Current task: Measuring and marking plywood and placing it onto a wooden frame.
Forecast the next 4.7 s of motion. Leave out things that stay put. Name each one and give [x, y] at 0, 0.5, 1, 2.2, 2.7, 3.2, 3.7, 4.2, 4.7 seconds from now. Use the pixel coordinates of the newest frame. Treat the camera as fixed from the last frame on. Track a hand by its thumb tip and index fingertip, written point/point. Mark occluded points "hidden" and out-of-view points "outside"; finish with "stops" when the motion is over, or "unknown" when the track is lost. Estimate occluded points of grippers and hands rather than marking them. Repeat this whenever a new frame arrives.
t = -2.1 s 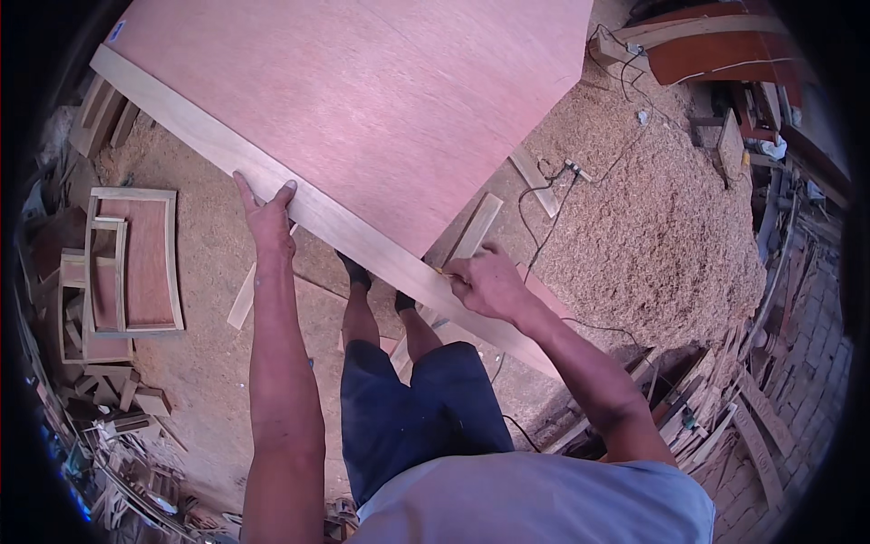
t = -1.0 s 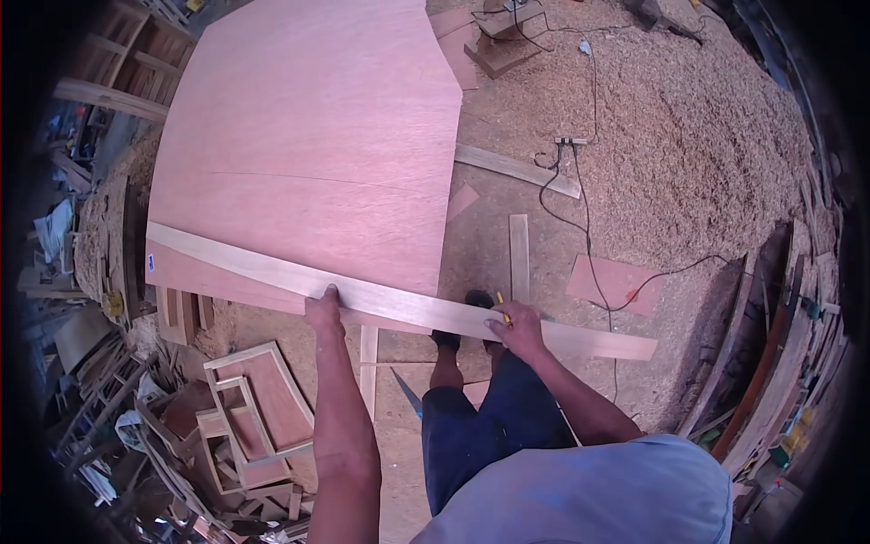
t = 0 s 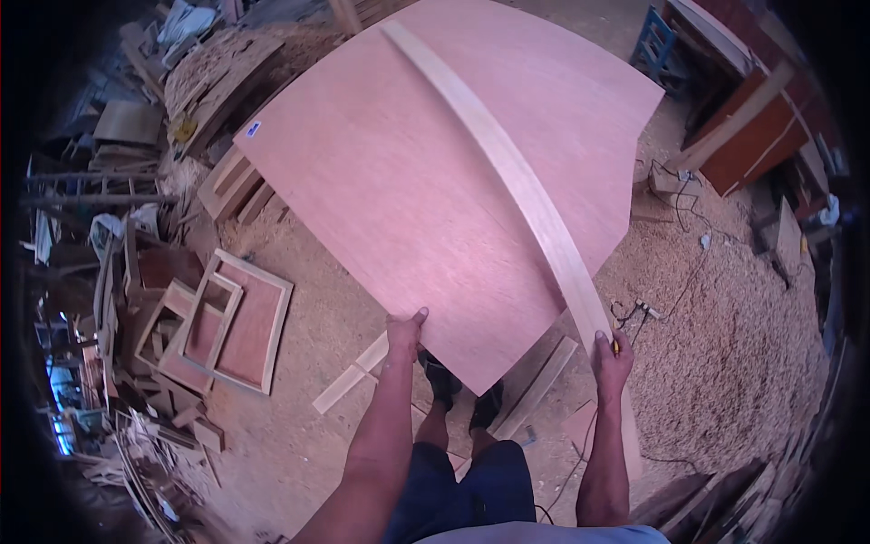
large pink plywood sheet: [455, 163] [450, 164] [466, 156] [444, 148] [466, 165] [463, 188] [477, 187] stops
long pale wooden straightedge strip: [551, 231] [517, 250] [508, 270] [446, 262] [402, 277] [372, 271] [402, 270] stops
yellow pencil: [616, 345] [568, 390] [567, 410] [482, 399] [437, 375] [397, 352] [410, 335] stops
left hand: [427, 309]/[404, 309] [427, 309]/[407, 314] [486, 329]/[477, 335] [326, 259]/[336, 262] [354, 292]/[371, 305] [368, 253]/[343, 224] [431, 218]/[408, 180] [434, 201]/[414, 167] [434, 203]/[414, 167]
right hand: [602, 335]/[607, 331] [556, 384]/[559, 376] [557, 404]/[559, 396] [472, 385]/[474, 390] [429, 370]/[437, 370] [384, 348]/[392, 350] [402, 327]/[414, 325] stops

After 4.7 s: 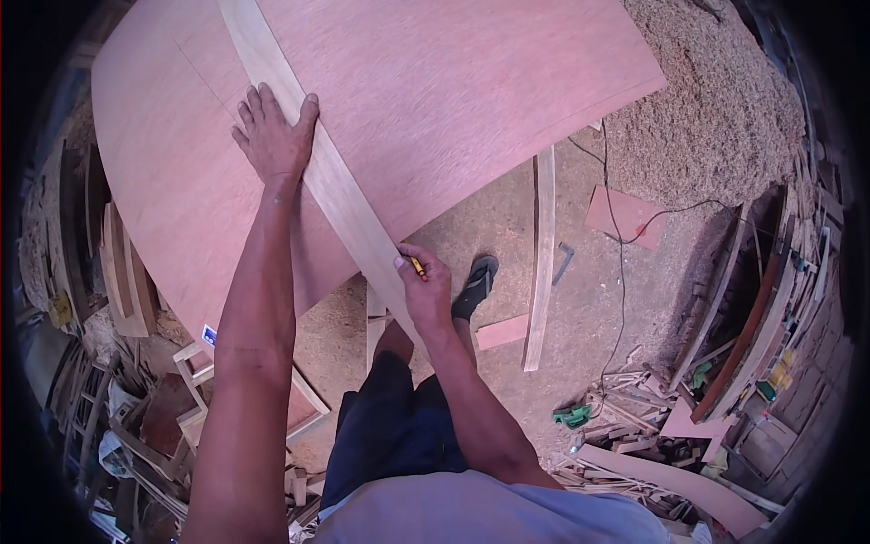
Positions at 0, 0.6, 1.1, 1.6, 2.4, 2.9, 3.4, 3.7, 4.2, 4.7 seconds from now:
long pale wooden straightedge strip: [340, 197] [335, 175] [314, 152] [311, 153] [311, 157] [333, 186] [335, 184] [336, 182] [343, 190] [349, 197]
yellow pencil: [417, 267] [425, 266] [419, 268] [418, 272] [413, 268] [415, 266] [434, 222] [330, 87] [306, 55] [450, 300]
left hand: [314, 99]/[258, 85] [325, 102]/[269, 88] [299, 63]/[246, 56] unknown
right hand: [398, 260]/[398, 248] [408, 262]/[410, 248] [401, 262]/[402, 250] [401, 265]/[401, 252] [397, 261]/[400, 250] [398, 259]/[401, 247] [436, 244]/[446, 218] [329, 85]/[331, 74] [313, 53]/[312, 54] [458, 305]/[457, 294]

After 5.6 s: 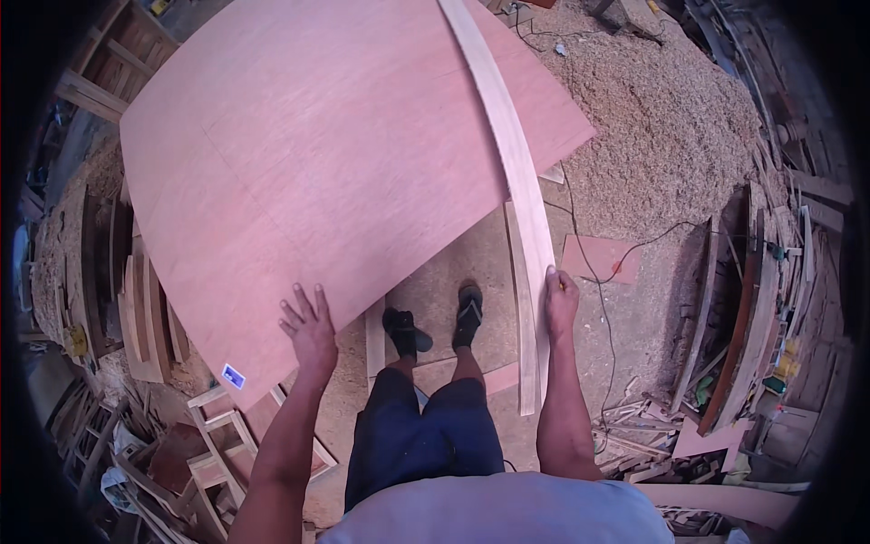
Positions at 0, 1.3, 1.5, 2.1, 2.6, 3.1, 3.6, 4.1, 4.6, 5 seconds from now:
large pink plywood sheet: [326, 136] [395, 147] [387, 141] [347, 152] [311, 173] [324, 166] [316, 156] stops
long pale wooden straightedge strip: [523, 184] [534, 189] [530, 175] [512, 156] [476, 164] [445, 221] [433, 244] [428, 243] [435, 250] [437, 253]
yellow pencil: [560, 283] [567, 261] [572, 235] [562, 247] [525, 221] [506, 249] [492, 256] [487, 254] [476, 254] [477, 264]
left hand: [320, 333]/[315, 287] [402, 303]/[384, 258] [363, 300]/[355, 251] [355, 329]/[343, 284] [353, 341]/[327, 300] [383, 279]/[341, 245] [418, 173]/[363, 153] [420, 170]/[362, 147] [427, 179]/[379, 154] [416, 175]/[373, 150]
right hand: [552, 269]/[548, 282] [557, 254]/[555, 254] [556, 229]/[565, 225] [540, 243]/[566, 236] [513, 210]/[527, 211] [486, 252]/[491, 260] [471, 260]/[474, 264] [468, 259]/[470, 263] [471, 277]/[462, 267] [476, 273]/[464, 255]

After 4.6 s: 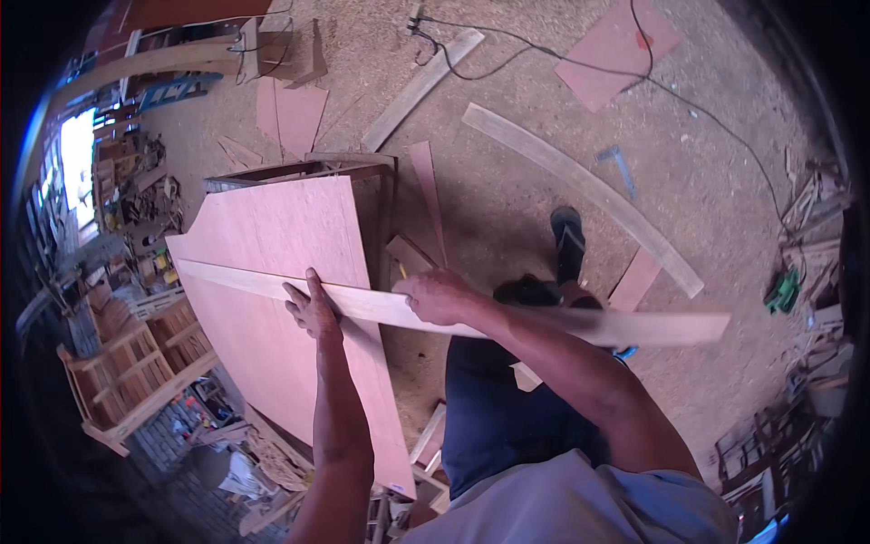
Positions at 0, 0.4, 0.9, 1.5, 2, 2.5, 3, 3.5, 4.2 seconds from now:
long pale wooden straightedge strip: [374, 306] [374, 310] [371, 291] [368, 272] [356, 262] [363, 262] [365, 265] [363, 269] [360, 276]
yellow pencil: [404, 275] [404, 290] [399, 265] [388, 184] [305, 216] [328, 239] [330, 240] [327, 247] [321, 174]
right hand: [414, 303]/[403, 300] [406, 302]/[387, 294] [383, 278]/[382, 278] [375, 197]/[360, 192] [316, 231]/[313, 221] [343, 263]/[348, 255] [350, 265]/[351, 256] [352, 271]/[355, 258] [336, 203]/[340, 193]

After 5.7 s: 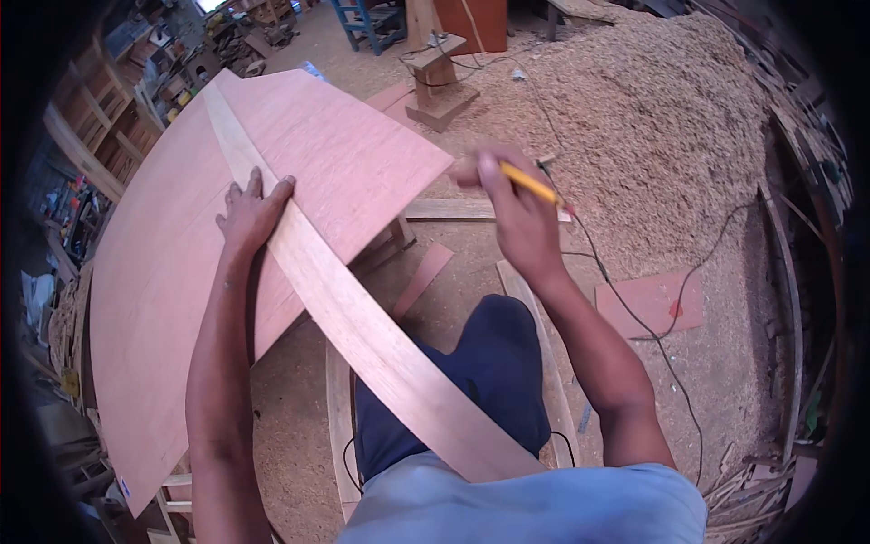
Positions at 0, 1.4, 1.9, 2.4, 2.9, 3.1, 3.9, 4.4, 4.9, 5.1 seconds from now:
long pale wooden straightedge strip: [313, 269] [311, 259] [307, 253] [314, 259] [309, 247] [312, 256] [279, 196] [280, 186] [279, 185] [288, 217]
yellow pencil: [530, 184] [399, 324] [397, 314] [400, 306] [399, 310] [407, 312] [412, 323] [427, 337] stops
left hand: [291, 183]/[251, 172] [283, 152]/[254, 142] stops
right hand: [478, 162]/[467, 151] [370, 304]/[368, 289] [368, 297]/[366, 286] [372, 292]/[368, 283] [372, 302]/[372, 293] [376, 305]/[375, 294] [379, 300]/[387, 302] [390, 318]/[397, 320] stops

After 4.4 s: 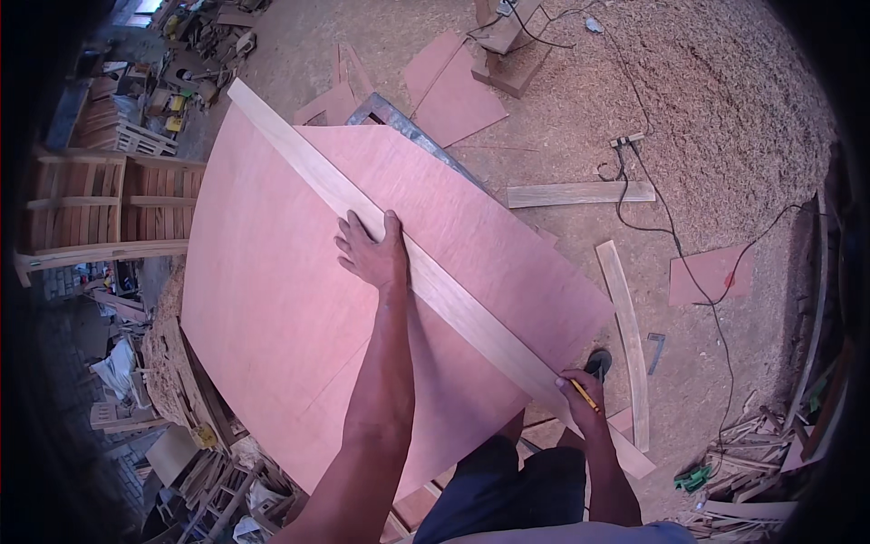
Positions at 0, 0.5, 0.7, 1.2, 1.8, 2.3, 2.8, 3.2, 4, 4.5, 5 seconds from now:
long pale wooden straightedge strip: [435, 288] [434, 288] [433, 288] [440, 291] [483, 328] [477, 324] [437, 280] [434, 281] [489, 337] [525, 332] [546, 322]
yellow pencil: [583, 394] [584, 395] [584, 394] [587, 396] [578, 382] [598, 392] [409, 210] [391, 194] [594, 397] [577, 360] [599, 338]
right hand: [559, 382]/[560, 378] [559, 385]/[560, 381] [558, 384]/[559, 381] [560, 385]/[561, 381] [557, 375]/[558, 373] [585, 370]/[587, 354] [396, 204]/[395, 200] [381, 197]/[380, 197] [583, 398]/[581, 388] [569, 357]/[569, 346] [585, 339]/[587, 330]

